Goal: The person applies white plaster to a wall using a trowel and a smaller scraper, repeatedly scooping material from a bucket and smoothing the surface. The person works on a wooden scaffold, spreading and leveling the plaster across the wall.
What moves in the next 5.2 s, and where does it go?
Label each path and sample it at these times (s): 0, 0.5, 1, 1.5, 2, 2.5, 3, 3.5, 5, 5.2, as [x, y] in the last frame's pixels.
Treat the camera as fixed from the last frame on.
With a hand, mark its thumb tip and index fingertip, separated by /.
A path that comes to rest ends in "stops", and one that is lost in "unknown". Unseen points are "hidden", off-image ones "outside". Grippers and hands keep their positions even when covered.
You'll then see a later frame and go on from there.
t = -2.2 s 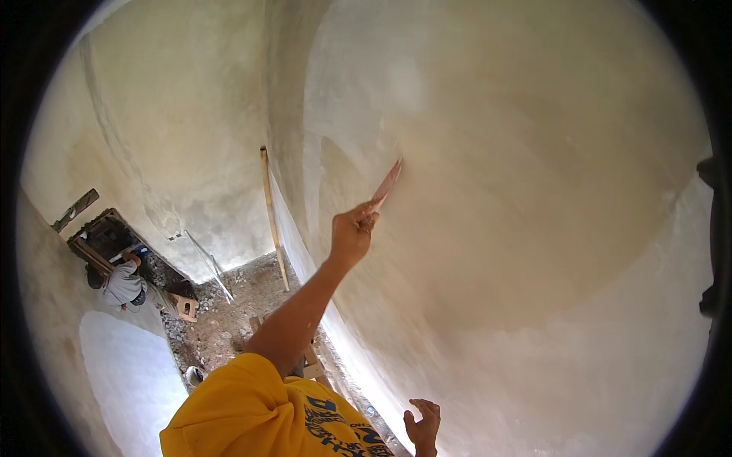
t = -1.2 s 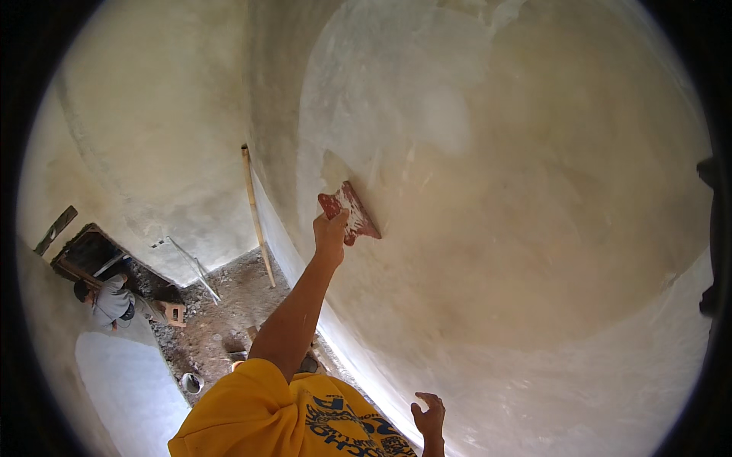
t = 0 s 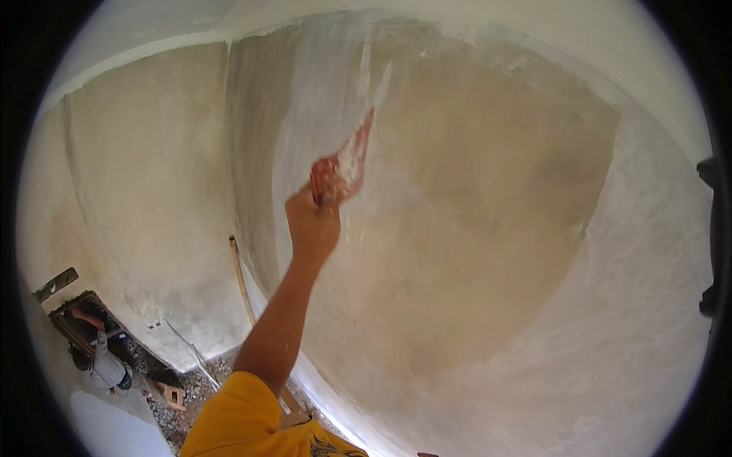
red plastic plastering trowel: [344, 166] [366, 52] [384, 39] [389, 31] [370, 77] [329, 44] [339, 41] [352, 35] [398, 131] [378, 313]
left hand: [338, 185]/[336, 179] [346, 75]/[362, 54] [353, 58]/[379, 37] [360, 52]/[384, 32] [334, 84]/[356, 66] [320, 50]/[314, 50] [332, 47]/[331, 42] [337, 46]/[339, 42] [369, 176]/[387, 152] [346, 308]/[361, 290]
right hand: outside/[420, 455] outside/[407, 451] [399, 455]/[406, 448] [393, 452]/[401, 445] [396, 444]/[404, 438] [393, 451]/[401, 444] [392, 455]/[400, 449] outside outside outside

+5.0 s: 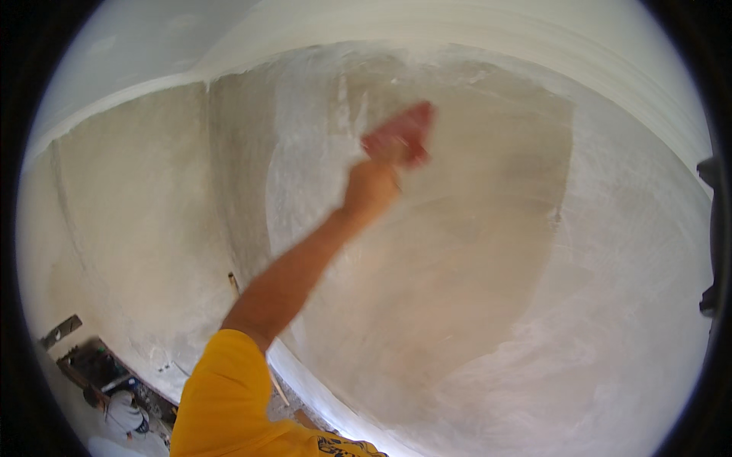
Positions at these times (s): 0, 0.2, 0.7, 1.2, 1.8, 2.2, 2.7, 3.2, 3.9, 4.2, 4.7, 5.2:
red plastic plastering trowel: [401, 135] [411, 265] [360, 267] [283, 231] [289, 243] [444, 363] [353, 420] [372, 424] [377, 441] [383, 444] [362, 427] [361, 429]
left hand: [385, 169]/[396, 150] [386, 268]/[395, 250] [362, 291]/[360, 271] [280, 237]/[282, 238] [300, 246]/[296, 229] [411, 371]/[435, 358] [352, 417]/[356, 415] [368, 422]/[365, 421] [376, 439]/[371, 434] [382, 442]/[377, 438] [361, 426]/[357, 423] [359, 427]/[353, 425]
right hand: outside outside outside outside outside outside outside outside outside outside [501, 424]/[498, 434] [474, 445]/[465, 444]

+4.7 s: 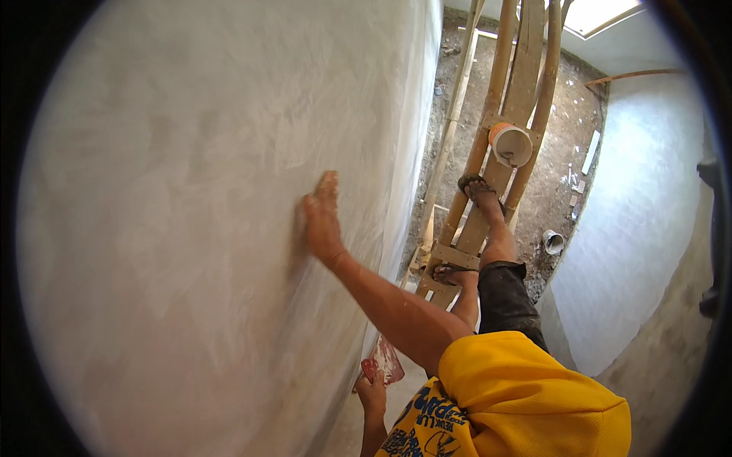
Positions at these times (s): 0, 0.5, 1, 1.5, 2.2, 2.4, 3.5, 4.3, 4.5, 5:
red plastic plastering trowel: [383, 362] [387, 355] [408, 312] [453, 219] [495, 175] [496, 174] [490, 176] [485, 178] [475, 174] [487, 166]
small metal scraper with wooden handle: [509, 159] [509, 159] [509, 159] [509, 159] [521, 152] [514, 147] [508, 160] [502, 150] [509, 160] [502, 187]
left hand: [381, 371]/[381, 368] [384, 365]/[385, 367] [404, 322]/[402, 327] [438, 222]/[440, 221] [486, 169]/[490, 172] [489, 169]/[494, 171] [482, 171]/[483, 174] [473, 171]/[477, 172] [464, 171]/[467, 172] [479, 162]/[481, 160]
right hand: [303, 201]/[327, 175] [362, 187]/[365, 189] [516, 192]/[521, 186] [515, 169]/[512, 167] [518, 157]/[521, 154] [513, 160]/[513, 158] [506, 167]/[508, 172] [502, 159]/[497, 160] [508, 175]/[504, 177] [519, 199]/[525, 191]

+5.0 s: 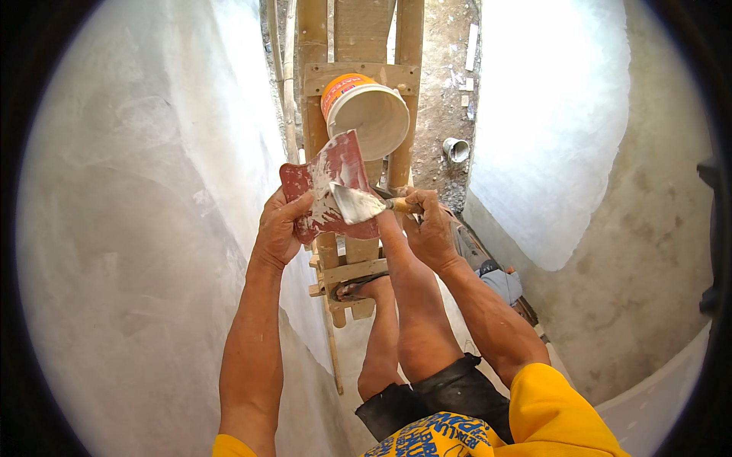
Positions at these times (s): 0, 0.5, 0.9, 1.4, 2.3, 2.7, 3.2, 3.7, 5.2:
red plastic plastering trowel: [327, 190] [331, 187] [323, 194] [324, 195] [325, 195] [326, 194] [328, 194] [329, 192] [366, 174]
small metal scraper with wooden handle: [369, 205] [386, 203] [415, 149] [398, 84] [387, 65] [393, 67] [393, 67] [392, 70] [432, 161]
left hand: [308, 195]/[314, 181] [309, 192]/[317, 171] [301, 199]/[305, 181] [303, 203]/[304, 187] [302, 203]/[302, 187] [303, 203]/[303, 186] [306, 202]/[304, 186] [308, 200]/[307, 184] [340, 182]/[344, 161]
right hand: [405, 213]/[413, 199] [410, 191]/[407, 175] [437, 190]/[440, 172] [426, 111]/[425, 98] [405, 78]/[403, 73] [411, 82]/[407, 75] [412, 85]/[410, 79] [410, 90]/[407, 86] [465, 182]/[459, 160]

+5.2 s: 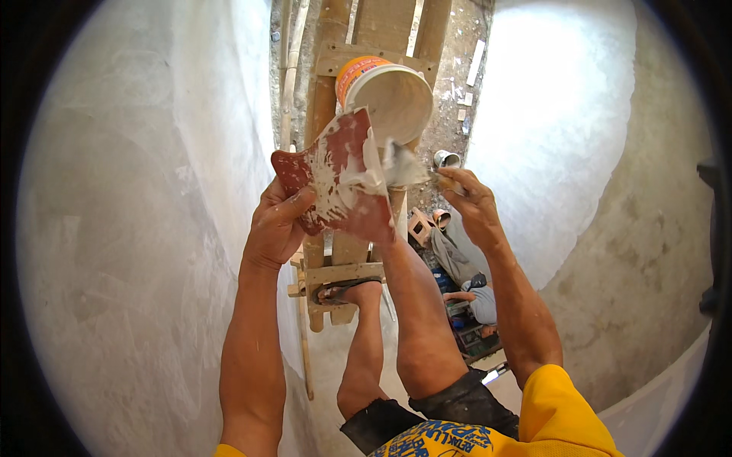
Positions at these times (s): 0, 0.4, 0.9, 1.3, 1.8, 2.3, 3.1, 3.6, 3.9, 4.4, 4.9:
red plastic plastering trowel: [339, 179] [325, 145] [326, 145] [319, 141] [312, 144] [312, 148] [325, 153] [335, 161] [341, 161] [365, 173] [358, 170]
small metal scraper with wooden handle: [413, 169] [405, 211] [396, 177] [360, 165] [363, 154] [368, 161] [400, 176] [422, 158] [422, 147] [416, 202] [439, 165]
left hand: [309, 187]/[317, 165] [309, 180]/[308, 155] [320, 182]/[320, 162] [320, 188]/[320, 162] [314, 196]/[310, 166] [315, 196]/[313, 171] [310, 191]/[309, 151] [311, 191]/[317, 146] [315, 191]/[323, 151] [336, 197]/[348, 152] [326, 195]/[338, 151]
right hand: [445, 193]/[441, 170] [441, 257]/[438, 229] [446, 220]/[439, 190] [430, 225]/[412, 189] [429, 208]/[403, 168] [432, 211]/[410, 174] [451, 189]/[441, 171] [455, 173]/[448, 154] [445, 184]/[434, 164] [426, 217]/[422, 193] [465, 192]/[441, 182]

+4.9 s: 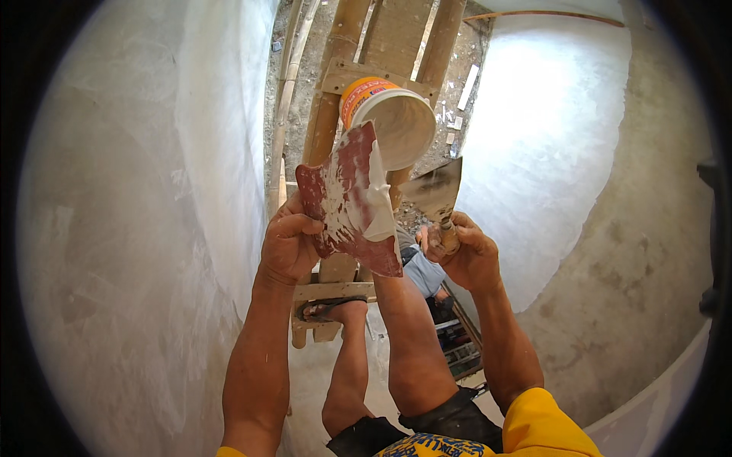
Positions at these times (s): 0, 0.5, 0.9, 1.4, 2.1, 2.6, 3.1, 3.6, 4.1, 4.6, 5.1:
red plastic plastering trowel: [352, 201] [351, 210] [291, 238] [286, 256] [286, 282] [318, 453] outside outside outside outside [267, 427]
small metal scraper with wooden handle: [437, 199] [409, 224] [413, 144] [389, 128] [420, 154] hidden hidden hidden hidden hidden hidden
left hand: [316, 226]/[332, 178] [312, 230]/[332, 181] [268, 262]/[277, 206] [266, 283]/[270, 230] [266, 317]/[267, 262] outside/[288, 436] outside outside outside outside/[287, 454] [282, 427]/[277, 424]
right hand: [463, 228]/[439, 217] [439, 227]/[421, 223] [434, 171]/[436, 159] [399, 132]/[402, 118] [409, 156]/[426, 157] [322, 337]/[314, 323] unknown

